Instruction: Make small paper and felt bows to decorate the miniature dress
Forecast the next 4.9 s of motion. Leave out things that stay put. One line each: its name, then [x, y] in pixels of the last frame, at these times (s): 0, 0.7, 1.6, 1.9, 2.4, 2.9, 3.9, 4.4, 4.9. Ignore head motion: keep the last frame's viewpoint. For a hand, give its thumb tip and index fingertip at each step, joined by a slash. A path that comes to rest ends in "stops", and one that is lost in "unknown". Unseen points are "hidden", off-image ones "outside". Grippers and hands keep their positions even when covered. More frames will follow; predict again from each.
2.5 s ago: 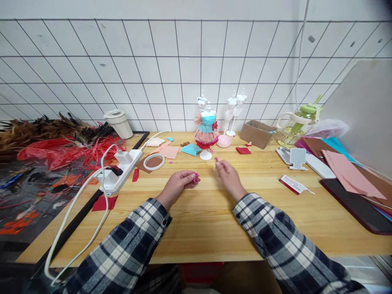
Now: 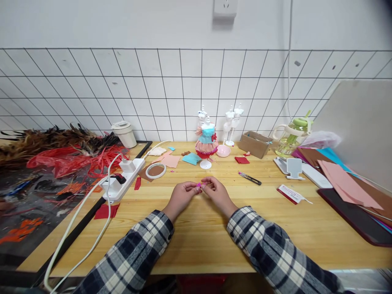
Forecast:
small magenta bow: [198, 186] [201, 187] [201, 186] [201, 188] [202, 184] [210, 173] [194, 152] [197, 150] [198, 148]
miniature mannequin in blue, pink and red dress: [207, 144] [207, 144] [207, 144] [207, 144] [207, 144] [207, 142] [187, 156] [194, 152] [193, 151]
left hand: [203, 188]/[202, 187] [203, 188]/[202, 187] [202, 189]/[200, 191] [204, 193]/[202, 190] [203, 191]/[202, 189] [210, 162]/[203, 157] [195, 181]/[196, 182] [197, 179]/[197, 180] [197, 179]/[197, 179]
right hand: [201, 186]/[201, 182] [202, 184]/[204, 187] [202, 187]/[203, 187] [200, 190]/[203, 189] [205, 183]/[206, 183] [217, 171]/[218, 172] [195, 151]/[196, 153] [199, 147]/[199, 150] [200, 146]/[201, 149]

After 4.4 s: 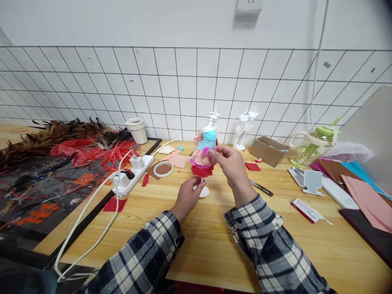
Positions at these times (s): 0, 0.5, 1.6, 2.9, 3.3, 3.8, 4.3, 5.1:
small magenta bow: [206, 151] [207, 150] hidden [208, 144] [208, 144] [211, 150] [198, 156] [200, 159]
miniature mannequin in blue, pink and red dress: [205, 154] [204, 154] [206, 155] [214, 145] [214, 144] [212, 151] [199, 160] [197, 161]
left hand: [204, 182]/[204, 182] [204, 182]/[204, 182] [206, 185]/[206, 186] [211, 163]/[209, 166] [211, 164]/[211, 166] [212, 171]/[209, 172] [207, 187]/[206, 186] [205, 186]/[203, 187]
right hand: [210, 150]/[210, 153] [211, 150]/[211, 152] [216, 153]/[209, 150] [204, 218]/[198, 217] [204, 210]/[198, 209] [210, 202]/[205, 201] [220, 160]/[216, 159] [206, 162]/[206, 161]

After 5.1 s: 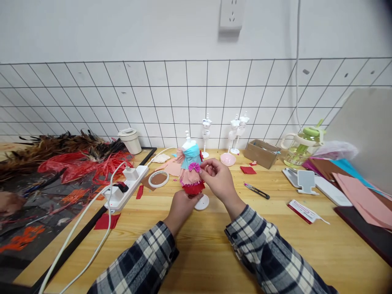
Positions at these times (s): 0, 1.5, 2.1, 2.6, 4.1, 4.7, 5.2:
small magenta bow: [194, 167] [192, 168] [195, 169] [185, 166] [207, 154] stops
miniature mannequin in blue, pink and red dress: [192, 170] [195, 169] [198, 170] [194, 166] [212, 155] stops
left hand: [202, 195]/[200, 195] [201, 194]/[201, 195] [201, 194]/[201, 194] [197, 189]/[197, 189] [172, 180]/[173, 176] [163, 190]/[166, 183] [155, 180]/[158, 178]
right hand: [201, 170]/[201, 169] [214, 163]/[215, 162] [216, 166]/[210, 161] [217, 203]/[212, 201] [223, 201]/[217, 201] [227, 200]/[223, 199] [222, 204]/[217, 205]

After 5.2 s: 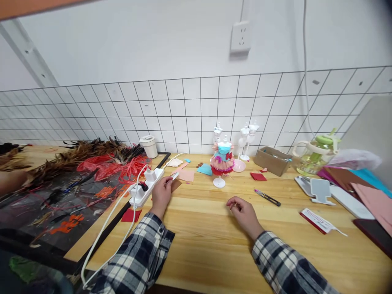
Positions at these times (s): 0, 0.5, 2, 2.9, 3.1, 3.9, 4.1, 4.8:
light pink paper square: [186, 175] [186, 175] [185, 170] [212, 198] stops
left hand: [172, 181]/[174, 179] [173, 182]/[175, 181] [180, 173]/[180, 174] [211, 209]/[208, 209] [213, 209]/[211, 211] [213, 210]/[212, 212] [212, 209]/[213, 211] [212, 207]/[212, 211]
right hand: [233, 206]/[228, 206] [232, 207]/[226, 206] [231, 212]/[223, 210] [215, 209]/[216, 209] [217, 211]/[218, 211] [216, 209]/[215, 209] [216, 211]/[214, 212] [217, 208]/[217, 211]

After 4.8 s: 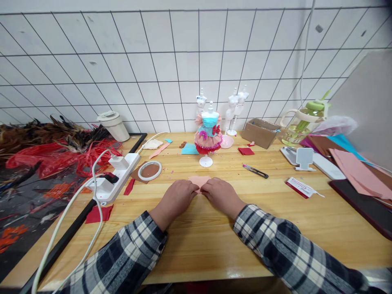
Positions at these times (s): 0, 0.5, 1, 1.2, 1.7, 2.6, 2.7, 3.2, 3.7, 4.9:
light pink paper square: [200, 182] [199, 183] [200, 186] [200, 188] [201, 192] [204, 190] [204, 190] [206, 188] [208, 187] [201, 180]
left hand: [197, 192]/[197, 195] [197, 191]/[197, 194] [197, 191]/[196, 194] [197, 190]/[197, 194] [198, 190]/[197, 194] [200, 192]/[203, 190] [200, 191]/[202, 193] [198, 188]/[199, 192] [200, 190]/[202, 192] [193, 185]/[195, 186]
right hand: [203, 191]/[203, 194] [203, 190]/[204, 193] [204, 190]/[205, 192] [205, 190]/[205, 192] [205, 190]/[205, 192] [203, 191]/[205, 193] [204, 191]/[205, 193] [204, 188]/[204, 178] [208, 182]/[208, 184] [220, 177]/[219, 180]

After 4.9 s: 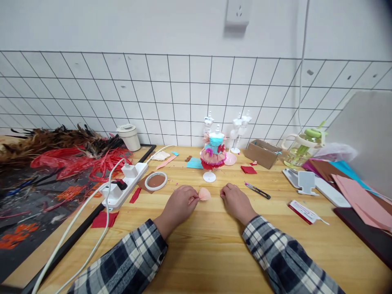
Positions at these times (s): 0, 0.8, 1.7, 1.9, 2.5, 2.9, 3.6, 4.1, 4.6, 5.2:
light pink paper square: [205, 194] [208, 192] [209, 193] [207, 190] [211, 205] [211, 208] [214, 217] [215, 218] stops
left hand: [197, 198]/[198, 200] [203, 198]/[204, 201] [204, 197]/[205, 200] [202, 195]/[203, 196] [201, 200]/[206, 203] [201, 202]/[206, 205] [203, 207]/[209, 210] [201, 209]/[210, 212] [204, 210]/[212, 216] [209, 213]/[208, 216]
right hand: [223, 193]/[222, 196] [205, 199]/[206, 202] [204, 197]/[204, 199] [204, 198]/[203, 197] [208, 208]/[205, 199] [211, 202]/[205, 200] [212, 202]/[209, 198] [213, 213]/[207, 210] [211, 211]/[209, 211] [212, 210]/[215, 210]

